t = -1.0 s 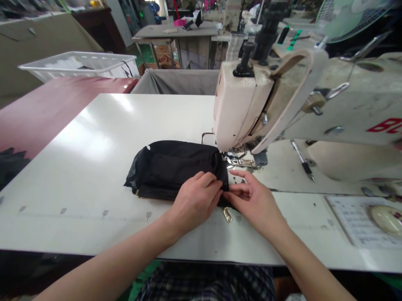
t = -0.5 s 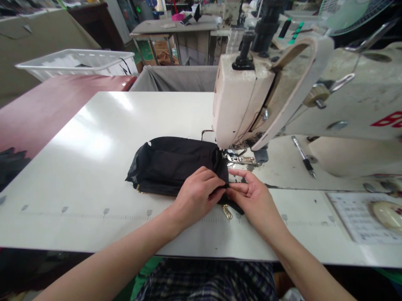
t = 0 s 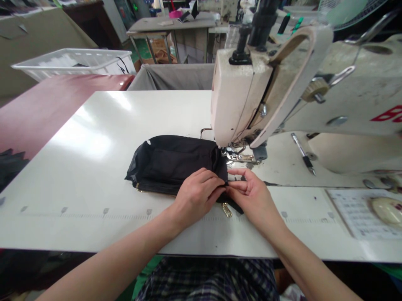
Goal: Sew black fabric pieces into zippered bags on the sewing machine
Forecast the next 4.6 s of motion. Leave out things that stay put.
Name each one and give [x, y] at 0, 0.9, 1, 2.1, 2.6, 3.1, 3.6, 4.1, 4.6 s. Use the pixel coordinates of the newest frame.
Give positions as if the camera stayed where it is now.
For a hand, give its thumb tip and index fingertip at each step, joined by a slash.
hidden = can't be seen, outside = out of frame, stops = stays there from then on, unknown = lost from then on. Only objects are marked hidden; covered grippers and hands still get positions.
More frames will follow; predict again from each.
black fabric zippered bag: [178, 166] [178, 165] [178, 164] [176, 166] [178, 154] [180, 149] stops
left hand: [224, 186]/[226, 187] [222, 182]/[225, 187] [224, 187]/[225, 191] [225, 187]/[222, 192] [226, 171]/[223, 175] [222, 164]/[223, 168] [224, 166]/[225, 170] [221, 171]/[225, 172] [217, 166]/[225, 165]
right hand: [223, 187]/[227, 173] [224, 188]/[228, 175] [223, 189]/[227, 174] [244, 203]/[225, 192] [242, 187]/[224, 174] [231, 205]/[219, 196] [247, 177]/[231, 166] [245, 178]/[227, 170] [245, 174]/[227, 165]

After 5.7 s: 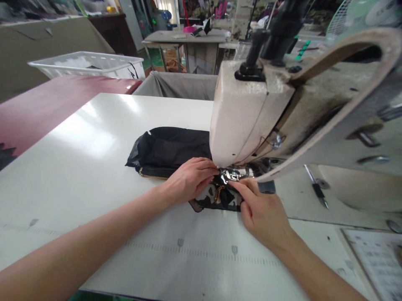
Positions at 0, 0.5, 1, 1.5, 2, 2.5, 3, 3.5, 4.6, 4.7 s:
black fabric zippered bag: [177, 154] [179, 151] [166, 182] [170, 178] [170, 175] [170, 173] [168, 175] [169, 175] [170, 170] [169, 169]
left hand: [214, 177]/[220, 178] [212, 176]/[220, 178] [206, 212]/[217, 200] [210, 201]/[223, 184] [207, 198]/[222, 188] [208, 197]/[223, 189] [209, 194]/[223, 189] [221, 206]/[217, 198] [213, 189]/[212, 193] [212, 188]/[212, 192]
right hand: [246, 199]/[231, 185] [246, 197]/[229, 185] [242, 205]/[221, 191] [238, 213]/[218, 195] [239, 215]/[218, 194] [241, 215]/[219, 195] [242, 213]/[220, 199] [250, 212]/[229, 202] [222, 206]/[221, 209] [221, 204]/[223, 213]

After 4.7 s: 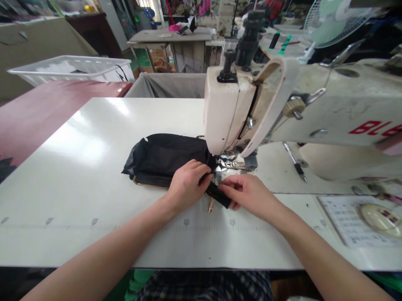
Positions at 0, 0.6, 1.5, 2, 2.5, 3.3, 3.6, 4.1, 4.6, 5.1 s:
left hand: [209, 174]/[209, 177] [213, 183]/[212, 179] [210, 179]/[212, 181] [209, 181]/[212, 178] [211, 180]/[212, 176] [213, 180]/[212, 176] [212, 178]/[213, 176] [218, 181]/[218, 183] [209, 187]/[220, 181] [208, 191]/[220, 182]
right hand: [218, 186]/[220, 194] [223, 174]/[222, 181] [228, 169]/[220, 167] [224, 173]/[224, 164] [224, 178]/[219, 169] [226, 173]/[224, 171] [227, 171]/[225, 171] [232, 168]/[226, 172] [239, 189]/[240, 173] [225, 192]/[223, 176]

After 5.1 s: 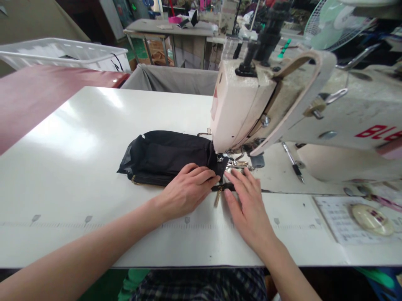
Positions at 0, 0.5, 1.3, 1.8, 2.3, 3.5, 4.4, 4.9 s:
black fabric zippered bag: [170, 160] [170, 160] [170, 160] [170, 160] [172, 155] [173, 155] [172, 153] [174, 147]
left hand: [210, 189]/[221, 180] [210, 189]/[221, 182] [210, 189]/[220, 176] [211, 190]/[219, 176] [211, 180]/[218, 167] [213, 174]/[219, 172] [212, 172]/[220, 170] [212, 162]/[217, 162]
right hand: [228, 190]/[224, 175] [222, 190]/[217, 174] [229, 193]/[224, 176] [220, 193]/[217, 180] [223, 186]/[218, 170] [230, 180]/[222, 170] [230, 180]/[220, 169] [233, 180]/[224, 164]

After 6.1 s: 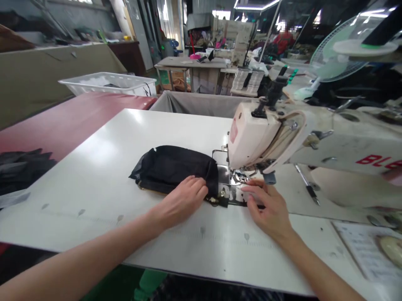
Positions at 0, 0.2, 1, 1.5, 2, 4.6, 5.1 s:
black fabric zippered bag: [178, 171] [159, 202] [160, 225] [161, 226] [176, 190] [207, 183] [200, 194]
left hand: [203, 194]/[205, 196] [162, 194]/[163, 197] [187, 213]/[182, 195] [196, 194]/[193, 195] [184, 266]/[185, 277] [192, 190]/[196, 201] [195, 183]/[204, 189]
right hand: [252, 196]/[244, 191] [219, 217]/[219, 183] [221, 185]/[221, 210] [221, 184]/[222, 210] [242, 201]/[214, 198] unknown

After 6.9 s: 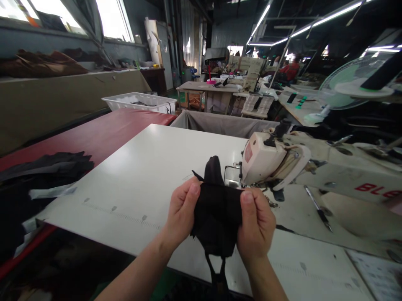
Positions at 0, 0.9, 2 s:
left hand: [198, 183]/[196, 203] [216, 200]/[212, 205] [209, 191]/[205, 210]
right hand: [247, 191]/[237, 205] [232, 206]/[245, 216] [227, 213]/[233, 214]

